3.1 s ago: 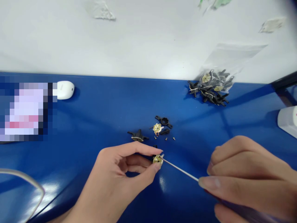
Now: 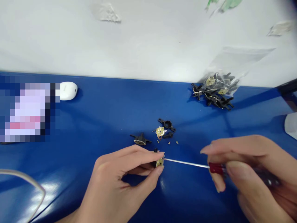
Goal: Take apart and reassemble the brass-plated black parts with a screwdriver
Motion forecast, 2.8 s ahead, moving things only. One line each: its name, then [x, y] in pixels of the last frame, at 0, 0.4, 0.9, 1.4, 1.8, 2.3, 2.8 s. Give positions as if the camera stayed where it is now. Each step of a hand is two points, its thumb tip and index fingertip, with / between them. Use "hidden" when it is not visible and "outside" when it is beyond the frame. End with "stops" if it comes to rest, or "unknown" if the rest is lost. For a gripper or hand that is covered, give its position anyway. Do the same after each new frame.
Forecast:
red-handled screwdriver: [218, 168] [218, 170] [217, 172] [216, 174] [215, 176] [215, 178] [214, 173]
black part with brass plate: [159, 160] [158, 160] [158, 162] [156, 160] [155, 157] stops
left hand: [161, 164]/[175, 157] [159, 163]/[171, 156] [159, 166]/[173, 159] [160, 163]/[174, 156] [154, 158]/[168, 157] [154, 161]/[169, 153] [153, 160]/[167, 151]
right hand: [215, 161]/[205, 152] [216, 164]/[215, 159] unknown

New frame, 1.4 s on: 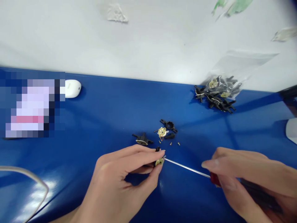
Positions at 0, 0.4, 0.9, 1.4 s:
left hand: [162, 163]/[177, 157] [157, 158]/[172, 157] [157, 161]/[173, 153] [156, 159]/[171, 151]

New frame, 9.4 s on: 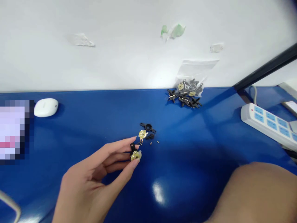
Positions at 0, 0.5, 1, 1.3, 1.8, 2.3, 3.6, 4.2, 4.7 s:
red-handled screwdriver: hidden hidden [179, 207] [191, 135] [182, 129] [180, 132] [178, 169] [188, 159] [184, 159]
black part with brass plate: [135, 154] [134, 155] [133, 157] [133, 159] [134, 167] [132, 165] [134, 160] [130, 158] [135, 159]
small screw: [158, 142] [158, 142] [158, 142] [158, 142] [158, 142] [155, 143] [143, 174] [150, 167] [150, 172]

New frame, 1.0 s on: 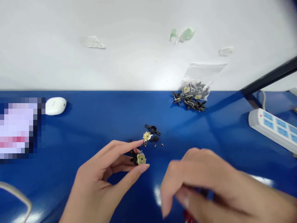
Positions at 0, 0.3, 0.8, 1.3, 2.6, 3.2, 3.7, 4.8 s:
red-handled screwdriver: [189, 214] [200, 139] [189, 133] [188, 135] [188, 174] [198, 164] [194, 164] [197, 160]
black part with brass plate: [140, 159] [140, 161] [140, 169] [138, 167] [140, 162] [136, 160] [140, 160] [138, 164]
small screw: [162, 145] [162, 145] [162, 145] [160, 145] [147, 176] [156, 170] [155, 175] [158, 168]
left hand: [145, 165]/[142, 148] [149, 163]/[143, 154] [150, 169]/[147, 163] [150, 169]/[153, 169] [148, 171]/[150, 178] [150, 175]/[151, 153] [150, 174]/[156, 174] [139, 166]/[151, 153]
right hand: [174, 216]/[163, 222] [200, 122]/[192, 129] [190, 125]/[184, 133] [190, 127]/[183, 135] [184, 180]/[176, 181] [204, 161]/[192, 170] [198, 156]/[191, 171] [202, 156]/[191, 163]

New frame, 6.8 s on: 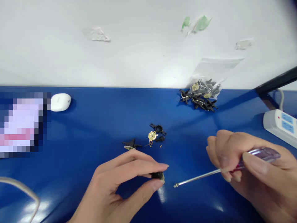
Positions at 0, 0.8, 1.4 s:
black part with brass plate: [158, 177] [153, 168] [153, 176]
left hand: [164, 179]/[169, 174] [152, 166]/[161, 155] [152, 171]/[155, 168]

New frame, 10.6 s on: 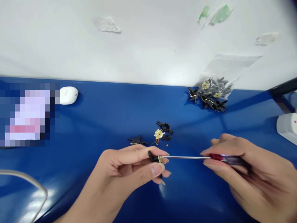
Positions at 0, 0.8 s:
red-handled screwdriver: [208, 158] [212, 163]
black part with brass plate: [156, 159] [160, 169]
small screw: [162, 157] [167, 168]
left hand: [169, 165]/[169, 164] [171, 175]/[172, 174]
right hand: [201, 162]/[208, 162] [207, 163]/[213, 164]

